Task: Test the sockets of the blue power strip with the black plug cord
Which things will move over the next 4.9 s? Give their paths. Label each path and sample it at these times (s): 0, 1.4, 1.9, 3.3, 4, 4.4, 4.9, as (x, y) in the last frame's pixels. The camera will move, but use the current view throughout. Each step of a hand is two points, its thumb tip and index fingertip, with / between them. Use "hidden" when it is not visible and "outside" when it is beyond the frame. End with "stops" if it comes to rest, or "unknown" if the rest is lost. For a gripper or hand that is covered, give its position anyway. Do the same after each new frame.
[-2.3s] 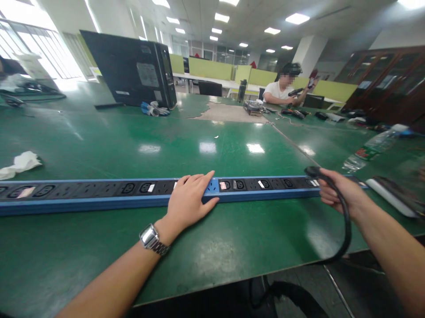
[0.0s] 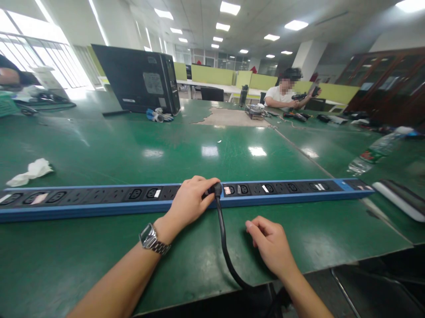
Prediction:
black plug with cord: (217, 189) (259, 187) (256, 189) (315, 175) (154, 189) (163, 193) (157, 182)
left hand: (220, 191)/(228, 180) (226, 199)/(226, 174) (227, 200)/(225, 174) (227, 201)/(225, 172) (167, 192)/(167, 177) (171, 193)/(181, 182) (182, 187)/(177, 174)
right hand: (255, 219)/(258, 236) (271, 183)/(275, 198) (270, 185)/(273, 200) (314, 172)/(317, 188) (250, 200)/(252, 214) (253, 204)/(255, 217) (252, 204)/(256, 218)

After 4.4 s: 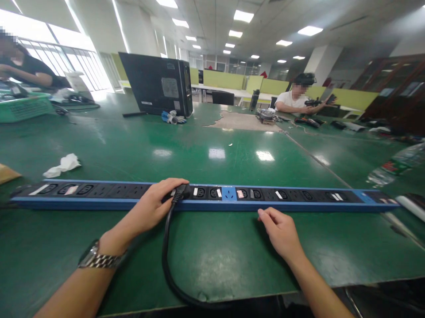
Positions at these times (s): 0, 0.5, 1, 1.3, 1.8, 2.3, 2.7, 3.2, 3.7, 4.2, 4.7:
black plug with cord: (180, 192) (176, 181) (226, 188) (230, 187) (229, 192) (284, 174) (274, 190) (273, 193) (273, 193) (327, 157) (326, 194)
left hand: (188, 192)/(196, 182) (198, 187)/(194, 174) (237, 190)/(239, 181) (237, 190)/(240, 181) (233, 204)/(230, 180) stops
right hand: (266, 208)/(268, 222) (265, 209)/(268, 223) (266, 207)/(269, 222) (266, 207)/(269, 222) (260, 198)/(258, 213) (294, 171)/(294, 187) (284, 184)/(289, 200) (301, 167)/(310, 182) (292, 190)/(297, 207) (337, 155)/(343, 177) (336, 186)/(350, 205)

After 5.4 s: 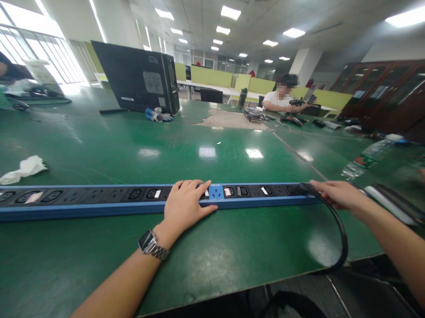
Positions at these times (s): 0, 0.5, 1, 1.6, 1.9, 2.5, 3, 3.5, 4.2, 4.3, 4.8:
black plug with cord: (305, 188) (306, 187) (322, 155) (164, 172) (161, 191) (167, 195) (169, 178) (214, 186) stops
left hand: (223, 203)/(219, 180) (223, 202)/(219, 180) (223, 202)/(219, 179) (175, 175)/(178, 159) (167, 191)/(179, 179) (178, 197)/(184, 186) (184, 184)/(181, 168) (220, 189)/(224, 177) stops
right hand: (315, 179)/(323, 187) (327, 166)/(333, 180) (326, 152)/(329, 171) (246, 194)/(251, 211) (265, 211)/(268, 227) (262, 211)/(266, 227) (261, 210)/(266, 226) (261, 209)/(267, 225) (259, 211)/(265, 227) stops

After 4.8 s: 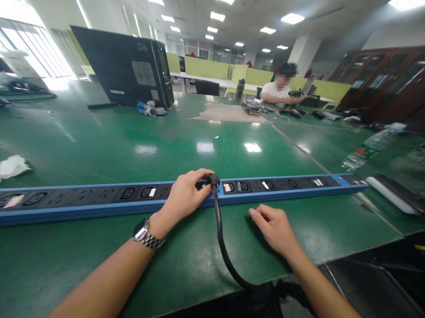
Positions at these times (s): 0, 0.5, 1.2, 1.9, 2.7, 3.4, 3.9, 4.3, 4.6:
black plug with cord: (214, 180) (213, 181) (211, 182) (217, 187) (217, 187) (238, 167) (259, 183) stops
left hand: (219, 183)/(224, 175) (222, 183)/(224, 174) (220, 184)/(224, 174) (221, 194)/(228, 181) (229, 187)/(228, 179) (217, 182)/(219, 178) stops
right hand: (259, 208)/(267, 223) (259, 208)/(268, 223) (260, 207)/(269, 223) (260, 208)/(268, 223) (259, 208)/(268, 223) (247, 164)/(244, 179) (270, 178)/(274, 192) (268, 181)/(273, 202) (283, 167)/(284, 182)

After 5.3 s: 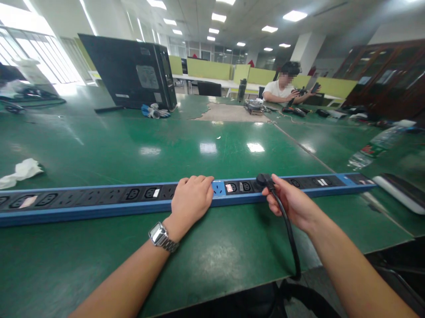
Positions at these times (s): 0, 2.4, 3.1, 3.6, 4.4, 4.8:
black plug with cord: (264, 181) (314, 183) (216, 183) (164, 189) (164, 193) (164, 195)
left hand: (219, 183)/(222, 178) (219, 183)/(222, 178) (223, 190)/(225, 173) (174, 190)/(178, 177) (175, 198)/(177, 179) (175, 214)/(177, 188)
right hand: (277, 173)/(273, 189) (330, 172)/(338, 184) (214, 186)/(232, 206) (253, 201)/(263, 216) stops

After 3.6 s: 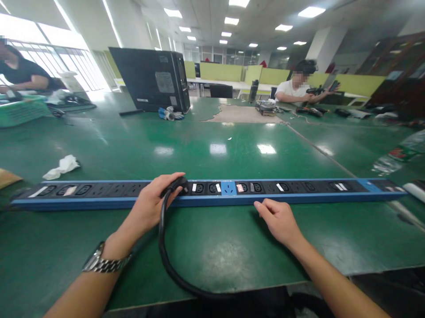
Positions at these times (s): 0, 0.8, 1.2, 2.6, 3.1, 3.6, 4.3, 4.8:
black plug with cord: (180, 185) (179, 189) (179, 190) (227, 182) (230, 187) (227, 188) (227, 185) (275, 183)
left hand: (188, 186)/(191, 175) (189, 194)/(191, 176) (188, 209)/(190, 185) (230, 181)/(236, 172) (234, 191)/(241, 181) (236, 196)/(232, 182) (235, 195)/(233, 178) (239, 199)/(233, 178)
right hand: (263, 201)/(272, 217) (263, 199)/(271, 215) (263, 200)/(271, 216) (263, 198)/(270, 213) (263, 199)/(271, 215) (235, 143)/(245, 168) (236, 180)/(237, 199) (287, 176)/(295, 192)

